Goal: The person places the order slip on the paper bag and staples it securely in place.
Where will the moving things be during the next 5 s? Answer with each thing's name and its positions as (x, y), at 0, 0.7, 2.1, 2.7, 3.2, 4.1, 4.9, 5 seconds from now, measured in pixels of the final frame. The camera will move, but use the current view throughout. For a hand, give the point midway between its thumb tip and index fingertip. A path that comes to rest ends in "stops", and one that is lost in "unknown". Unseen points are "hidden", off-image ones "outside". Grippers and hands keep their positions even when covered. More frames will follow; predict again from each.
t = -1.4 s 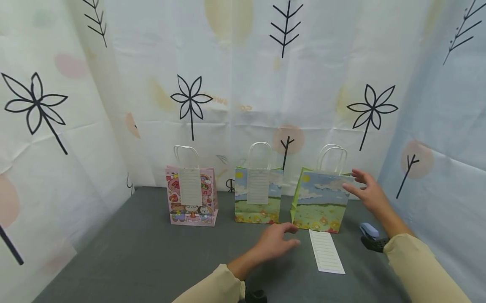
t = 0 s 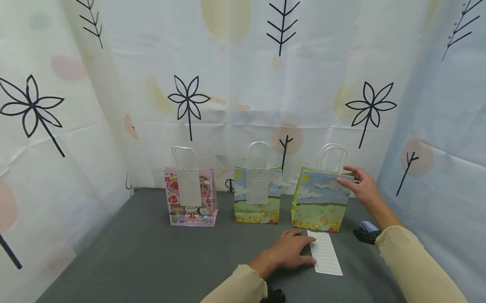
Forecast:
white order slip: (324, 252) (318, 259) (313, 257) (310, 252) (310, 237) (311, 204) (314, 200) (314, 200)
green meadow-print paper bag: (321, 201) (320, 203) (320, 203) (321, 203) (322, 205) (321, 206) (321, 211) (320, 211)
left hand: (317, 253) (313, 241) (305, 239) (306, 233) (307, 218) (308, 192) (312, 186) (313, 185)
right hand: (342, 174) (339, 179) (337, 180) (337, 180) (337, 182) (338, 184) stops

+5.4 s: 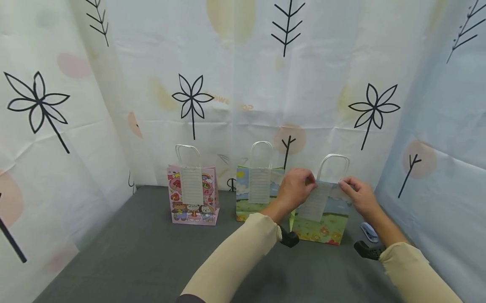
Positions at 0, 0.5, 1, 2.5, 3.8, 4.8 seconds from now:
white order slip: (315, 202) (315, 203) (327, 206) (320, 204) stops
right hand: (338, 187) (334, 190) (334, 189) (332, 192) (350, 188) (375, 226)

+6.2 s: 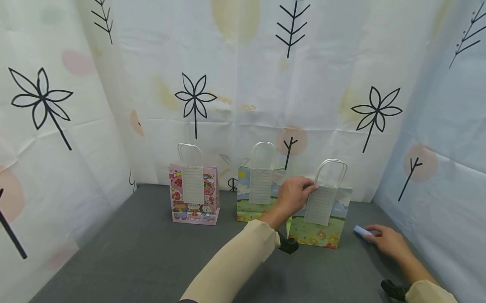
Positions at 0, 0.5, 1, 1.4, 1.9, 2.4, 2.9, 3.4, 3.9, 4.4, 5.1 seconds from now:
small light-blue stapler: (364, 234) (364, 236) (365, 236) (367, 231) (370, 223) (372, 213) (364, 205) (354, 194) (343, 184) (333, 182) (326, 184)
right hand: (366, 235) (367, 242) (368, 242) (368, 236) (370, 228) (372, 216) (362, 208) (350, 199) (338, 188) (329, 186) (325, 190)

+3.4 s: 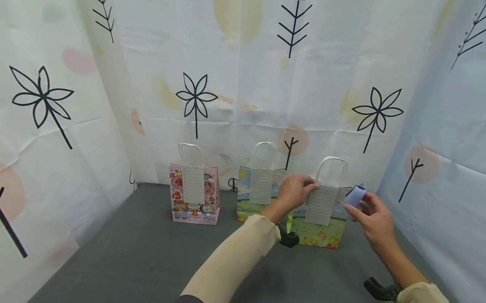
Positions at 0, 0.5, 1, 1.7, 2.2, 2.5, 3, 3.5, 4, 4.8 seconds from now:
small light-blue stapler: (355, 195) (344, 184) (334, 182) (327, 185) stops
right hand: (351, 200) (339, 189) (330, 186) (326, 190) stops

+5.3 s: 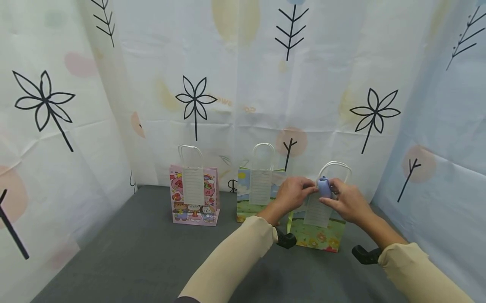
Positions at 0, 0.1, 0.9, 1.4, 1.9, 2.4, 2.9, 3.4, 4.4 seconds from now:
small light-blue stapler: (324, 188) (324, 188) (325, 188) (325, 189) (325, 189) (325, 189) (325, 188) (326, 188) (343, 186)
right hand: (324, 194) (323, 194) (324, 193) (324, 193) (323, 196) (323, 194) (323, 193) (323, 194) (338, 189)

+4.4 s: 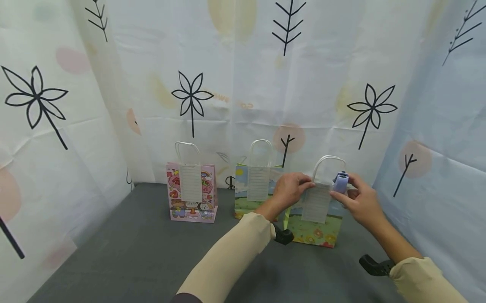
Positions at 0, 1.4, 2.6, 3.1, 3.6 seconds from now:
small light-blue stapler: (341, 183) (370, 215) (362, 223) stops
left hand: (315, 186) (308, 178) (271, 208) (252, 214) (232, 219)
right hand: (335, 185) (368, 219) (365, 227) unknown

